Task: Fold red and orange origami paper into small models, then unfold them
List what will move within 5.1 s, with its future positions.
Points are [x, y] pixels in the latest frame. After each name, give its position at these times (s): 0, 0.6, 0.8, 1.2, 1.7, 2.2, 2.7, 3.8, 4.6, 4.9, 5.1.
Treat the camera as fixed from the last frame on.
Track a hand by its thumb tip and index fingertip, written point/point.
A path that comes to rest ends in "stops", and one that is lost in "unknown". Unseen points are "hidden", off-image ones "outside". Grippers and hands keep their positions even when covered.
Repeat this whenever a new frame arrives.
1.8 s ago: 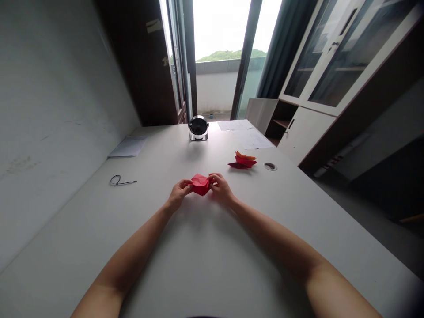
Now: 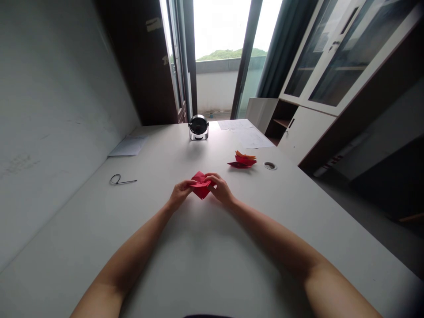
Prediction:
red folded origami paper: [201, 185] [199, 186] [200, 186] [200, 187] [202, 191] [202, 192] [200, 197] stops
left hand: [196, 187]/[197, 183] [193, 184]/[189, 188] [192, 184]/[189, 187] [192, 185]/[187, 190] [196, 188]/[199, 186] [198, 189]/[201, 187] [197, 187]/[200, 191] [195, 187]/[195, 189] stops
right hand: [207, 185]/[204, 182] [207, 182]/[206, 184] [207, 181]/[208, 184] [208, 181]/[208, 183] [206, 184]/[207, 187] [205, 185]/[206, 184] [202, 189]/[206, 192] stops

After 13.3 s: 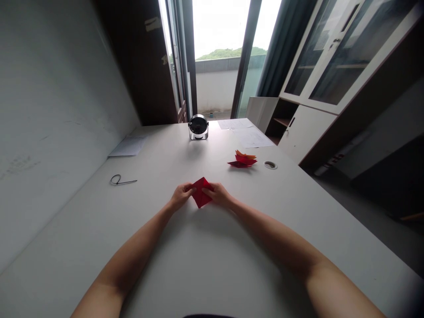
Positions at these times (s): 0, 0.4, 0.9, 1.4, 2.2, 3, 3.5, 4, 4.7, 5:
red folded origami paper: [202, 193] [205, 196] [204, 195] [198, 182] [196, 183] [199, 180] [198, 184] [199, 185] [195, 189] [195, 191]
left hand: [197, 189]/[198, 191] [198, 192]/[199, 195] [197, 190]/[198, 193] [191, 182]/[192, 183] [195, 187]/[195, 180] [195, 186]/[192, 188] [196, 187]/[196, 181] unknown
right hand: [203, 189]/[206, 194] [206, 184]/[210, 191] [207, 182]/[207, 188] [204, 187]/[201, 186] [205, 184]/[202, 184] [207, 181]/[207, 182] [203, 187]/[207, 186] [204, 187]/[204, 187] [204, 184]/[208, 190] [205, 183]/[208, 190]

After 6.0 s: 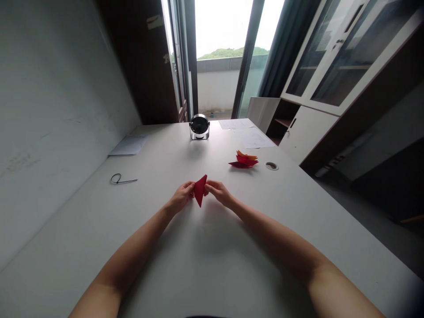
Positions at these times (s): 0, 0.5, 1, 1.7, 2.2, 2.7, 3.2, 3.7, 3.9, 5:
red folded origami paper: [200, 190] [204, 187] [205, 185] [199, 185] [200, 187] [202, 191] [204, 196] [203, 199] [200, 194] [201, 185]
left hand: [195, 183]/[199, 187] [197, 185]/[198, 187] [200, 188]/[197, 182] [194, 187]/[196, 181] [199, 188]/[195, 175] [200, 190]/[202, 188] [201, 190]/[200, 197] [199, 189]/[198, 192] [195, 185]/[195, 189] [197, 187]/[195, 186]
right hand: [206, 185]/[203, 191] [205, 188]/[203, 187] [210, 185]/[209, 183] [206, 186]/[203, 182] [205, 185]/[203, 178] [205, 185]/[203, 181] [203, 187]/[203, 191] [203, 189]/[202, 194] [206, 186]/[200, 186] [206, 185]/[204, 184]

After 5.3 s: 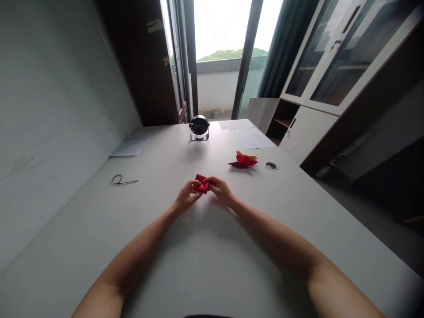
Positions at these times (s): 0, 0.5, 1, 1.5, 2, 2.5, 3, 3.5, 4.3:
red folded origami paper: [201, 185] [200, 187] [202, 189] [202, 195] [201, 192] [205, 194] [205, 195] [203, 184] [199, 186]
left hand: [202, 193]/[200, 185] [195, 185]/[197, 187] [197, 187]/[200, 184] [198, 188]/[201, 184] [196, 186]/[196, 188] [199, 189]/[200, 192] [200, 190]/[201, 193] [196, 186]/[197, 187] [200, 190]/[200, 186]

